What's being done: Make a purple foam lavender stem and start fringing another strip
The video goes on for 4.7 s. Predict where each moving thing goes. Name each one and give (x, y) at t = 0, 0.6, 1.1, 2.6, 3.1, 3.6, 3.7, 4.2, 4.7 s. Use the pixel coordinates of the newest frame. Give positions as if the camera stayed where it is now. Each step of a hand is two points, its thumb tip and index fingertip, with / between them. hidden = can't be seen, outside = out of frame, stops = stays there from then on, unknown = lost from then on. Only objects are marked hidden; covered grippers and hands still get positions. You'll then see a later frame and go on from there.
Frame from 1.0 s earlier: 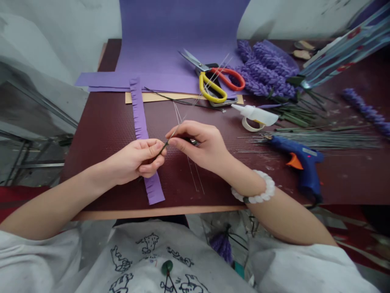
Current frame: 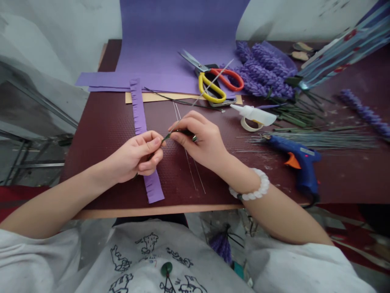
wire stem with green tape wrapping: (183, 119) (174, 126) (172, 127) (169, 132) (168, 134) (169, 133) (168, 135) (165, 137) (163, 138)
left hand: (168, 142)/(162, 148) (165, 140)/(159, 148) (163, 137)/(154, 150) (163, 143)/(161, 150) (164, 142)/(161, 152) (163, 142)/(159, 150) stops
right hand: (172, 135)/(171, 136) (170, 136)/(169, 138) (169, 137)/(169, 139) (168, 138)/(170, 139) (169, 138)/(171, 140) (167, 139)/(171, 139) (166, 140)/(172, 140) (170, 137)/(173, 136) (171, 135)/(173, 137)

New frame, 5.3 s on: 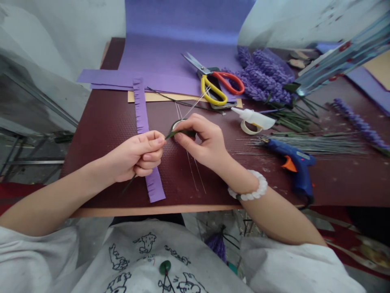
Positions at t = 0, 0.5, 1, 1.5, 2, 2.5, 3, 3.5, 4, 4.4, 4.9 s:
wire stem with green tape wrapping: (166, 138) (166, 139) (164, 141) (162, 145) (160, 146) (160, 146) (157, 151) (156, 154) (156, 153) (154, 153) (152, 157)

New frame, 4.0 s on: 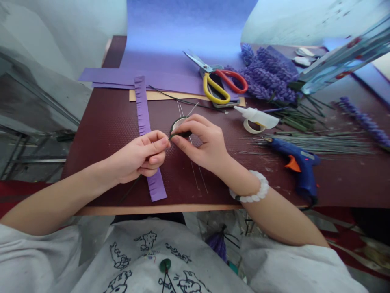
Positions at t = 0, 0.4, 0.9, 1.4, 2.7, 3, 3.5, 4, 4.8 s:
wire stem with green tape wrapping: (158, 152) (155, 153) (154, 156) (154, 159) (147, 162) (150, 164) (148, 165) (148, 165) (145, 169)
left hand: (173, 140)/(165, 148) (167, 133)/(165, 147) (167, 137)/(166, 149) (171, 142)/(166, 150) (167, 141)/(155, 148) (168, 144)/(167, 150) (167, 141)/(165, 149) (167, 136)/(168, 146) (168, 139)/(162, 146)
right hand: (174, 138)/(173, 138) (175, 137)/(173, 139) (174, 135)/(173, 137) (175, 136)/(174, 138) (177, 132)/(176, 136) (177, 133)/(176, 136) (176, 132)/(176, 135) (177, 132)/(176, 129) (176, 131)/(176, 134)

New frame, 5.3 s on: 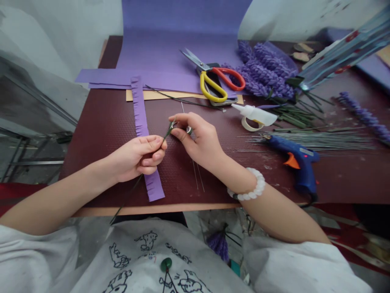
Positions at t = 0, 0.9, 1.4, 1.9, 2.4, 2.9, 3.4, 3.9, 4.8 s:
wire stem with green tape wrapping: (143, 172) (141, 174) (140, 175) (139, 175) (138, 176) (136, 176) (132, 176) (135, 175) (128, 176)
right hand: (173, 130)/(169, 124) (173, 131)/(171, 125) (173, 133)/(170, 124) (173, 133)/(169, 131) (174, 132)/(169, 129) (173, 132)/(168, 129) (173, 134)/(166, 132) stops

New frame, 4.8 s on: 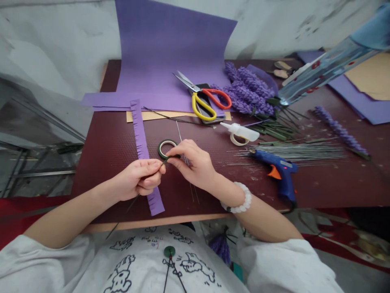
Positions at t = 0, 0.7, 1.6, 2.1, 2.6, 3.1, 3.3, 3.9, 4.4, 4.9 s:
wire stem with green tape wrapping: (136, 199) (137, 201) (133, 165) (116, 159) (92, 159) (90, 156) (90, 156) (90, 158) (89, 160) (88, 161)
scissors with red and yellow handles: (202, 96) (202, 96) (202, 96) (202, 96) (199, 96) (212, 83) (214, 110) (210, 146) (206, 145) (202, 147)
left hand: (164, 165)/(161, 175) (166, 168)/(161, 175) (180, 153)/(170, 158) (166, 151)/(164, 156) (152, 161)/(154, 164) (144, 154)/(141, 159) (137, 151)/(138, 153) (135, 151)/(136, 153) (135, 153)/(137, 155) (134, 153)/(136, 157)
right hand: (170, 160)/(168, 159) (169, 162)/(167, 164) (178, 150)/(175, 150) (174, 149)/(170, 147) (200, 110)/(205, 98) (207, 94)/(227, 74) (213, 115)/(216, 101) (211, 150)/(212, 139) (211, 149)/(207, 139) (209, 153)/(207, 146)

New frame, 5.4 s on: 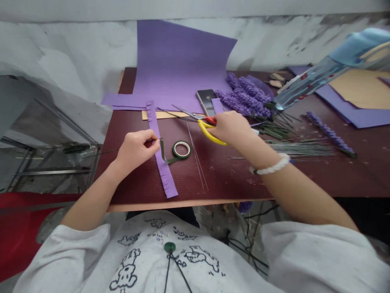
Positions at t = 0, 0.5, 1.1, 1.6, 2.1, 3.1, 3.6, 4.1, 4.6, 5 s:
wire stem with green tape wrapping: (116, 151) (128, 152) (132, 145) (136, 145) (136, 146) (138, 143) (138, 145) (144, 133) (146, 135) (168, 121)
left hand: (156, 142)/(156, 146) (169, 146)/(167, 151) (169, 140)/(169, 144) (171, 153)/(173, 152) (170, 155)/(173, 152) (172, 150)/(169, 153) (175, 152)/(173, 152) (172, 149)/(176, 151) (170, 147)/(173, 149) (183, 159)/(182, 161)
right hand: (205, 127)/(214, 128) (172, 151)/(174, 154) (178, 152)/(185, 158) (184, 152)/(178, 161) (176, 151)/(178, 155) (179, 148)/(177, 151) (181, 150)/(180, 156) (181, 151)/(183, 160) (220, 140)/(215, 139) (190, 158)/(183, 154)

